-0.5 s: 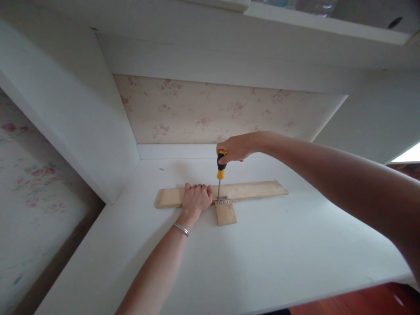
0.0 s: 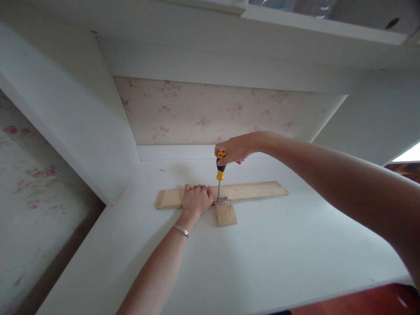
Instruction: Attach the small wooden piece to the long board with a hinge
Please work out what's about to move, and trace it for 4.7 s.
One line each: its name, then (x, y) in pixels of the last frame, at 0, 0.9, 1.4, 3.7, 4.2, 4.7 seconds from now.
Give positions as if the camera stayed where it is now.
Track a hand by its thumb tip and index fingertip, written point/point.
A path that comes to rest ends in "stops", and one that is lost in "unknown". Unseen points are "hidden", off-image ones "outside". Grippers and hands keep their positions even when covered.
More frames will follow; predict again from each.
yellow and black screwdriver: (220, 174) (218, 164) (257, 191) hidden (241, 250) (241, 243)
small metal screw: (161, 171) (161, 171) hidden (223, 204) stops
left hand: (210, 188)/(206, 193) (162, 171)/(164, 171) (160, 171)/(162, 172) (216, 201)/(218, 201) (219, 205)/(218, 202) (218, 204)/(219, 203)
right hand: (216, 165)/(224, 161) (217, 152)/(222, 150) (267, 175)/(267, 181) unknown

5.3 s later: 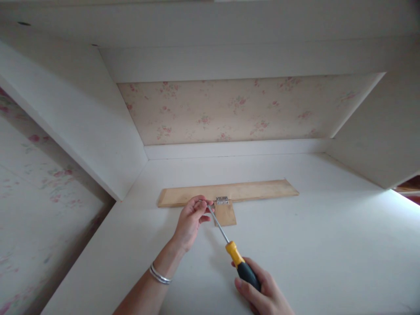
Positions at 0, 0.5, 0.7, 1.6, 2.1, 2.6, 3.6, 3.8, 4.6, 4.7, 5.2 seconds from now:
yellow and black screwdriver: (233, 251) (232, 251) (232, 251) (236, 250) (239, 249) (288, 207) (243, 184) (242, 184) (228, 179) (230, 177) (224, 177)
small metal screw: (206, 202) (203, 199) (204, 199) (206, 201) (209, 197) (235, 193) (225, 199) (224, 199) (222, 203) (223, 202) hidden
left hand: (207, 203)/(205, 199) (207, 205)/(206, 197) (208, 205)/(208, 195) (207, 205)/(209, 203) (212, 207)/(218, 209) (216, 208)/(217, 211) (217, 205)/(216, 213) stops
right hand: (237, 275)/(234, 272) (237, 275)/(231, 271) (237, 275)/(232, 270) (246, 268)/(237, 265) (245, 273)/(243, 259) (312, 211)/(318, 204) (247, 170)/(253, 164) (247, 169)/(252, 163) (227, 169)/(228, 162) (225, 166)/(232, 159) (221, 170)/(226, 162)

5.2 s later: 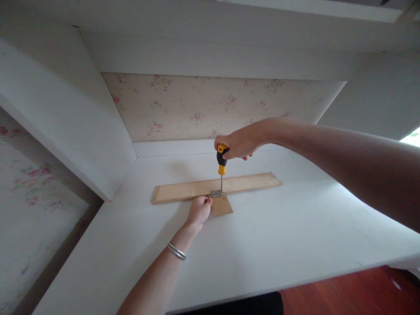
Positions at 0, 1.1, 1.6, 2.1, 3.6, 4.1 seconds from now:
right hand: (220, 162)/(223, 155) (219, 161)/(226, 153) (217, 161)/(227, 154) (223, 163)/(225, 155) (221, 164)/(233, 158) (221, 167)/(230, 158)

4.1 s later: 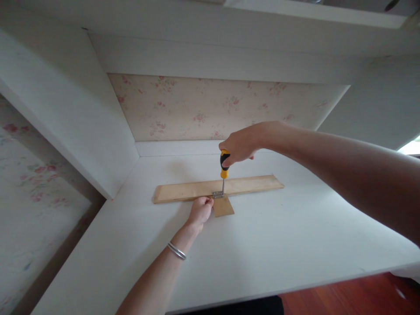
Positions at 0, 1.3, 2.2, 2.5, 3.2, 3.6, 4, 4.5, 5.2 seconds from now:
right hand: (223, 168)/(232, 160) (222, 171)/(225, 160) (222, 169)/(223, 158) (220, 166)/(226, 160) (225, 171)/(215, 156) (229, 172)/(222, 163) (225, 168)/(225, 161) (224, 170)/(224, 159) (223, 170)/(229, 159)

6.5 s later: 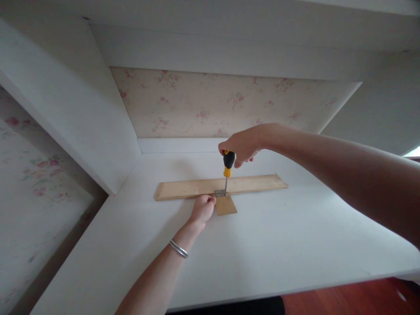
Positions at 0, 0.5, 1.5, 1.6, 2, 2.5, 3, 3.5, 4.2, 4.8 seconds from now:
yellow and black screwdriver: (227, 171) (227, 171) (227, 172) (228, 173) (227, 173) (231, 175) (231, 163) (303, 173) (331, 194) (331, 195)
small hinged wooden piece: (226, 206) (226, 206) (226, 206) (226, 206) (226, 206) (226, 206) (226, 206) (225, 206) (229, 198) (231, 195)
left hand: (216, 199)/(217, 206) (216, 198)/(217, 205) (216, 198)/(217, 205) (217, 198)/(217, 205) (216, 198)/(217, 206) (216, 198)/(217, 206) (216, 198)/(217, 206) (221, 212)/(215, 212) (225, 206)/(217, 200) (223, 200)/(223, 198)
right hand: (232, 172)/(226, 158) (228, 171)/(225, 159) (224, 169)/(221, 156) (225, 169)/(229, 160) (225, 169)/(229, 157) (220, 163)/(240, 157) (229, 153)/(241, 151) (317, 171)/(313, 180) (333, 204)/(342, 204) (333, 202)/(342, 204)

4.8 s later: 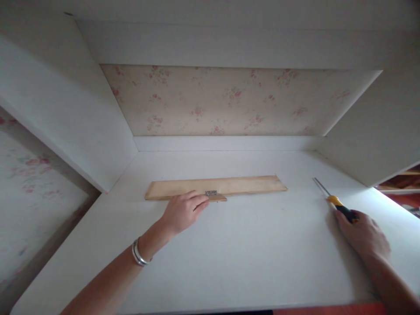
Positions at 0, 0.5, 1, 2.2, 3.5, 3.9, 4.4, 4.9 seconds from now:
long wooden board: (215, 186) (215, 186) (215, 186) (215, 186) (215, 186) (214, 185) (214, 185) (231, 171)
small hinged wooden piece: (216, 198) (215, 207) (216, 197) (216, 202) (214, 208) (214, 208) (214, 208) (233, 191)
left hand: (207, 203)/(208, 200) (205, 221)/(208, 216) (204, 204)/(209, 199) (206, 210)/(209, 204) (205, 222)/(211, 214) (184, 202)/(189, 185) (172, 198)/(174, 179) (194, 182)/(192, 162)

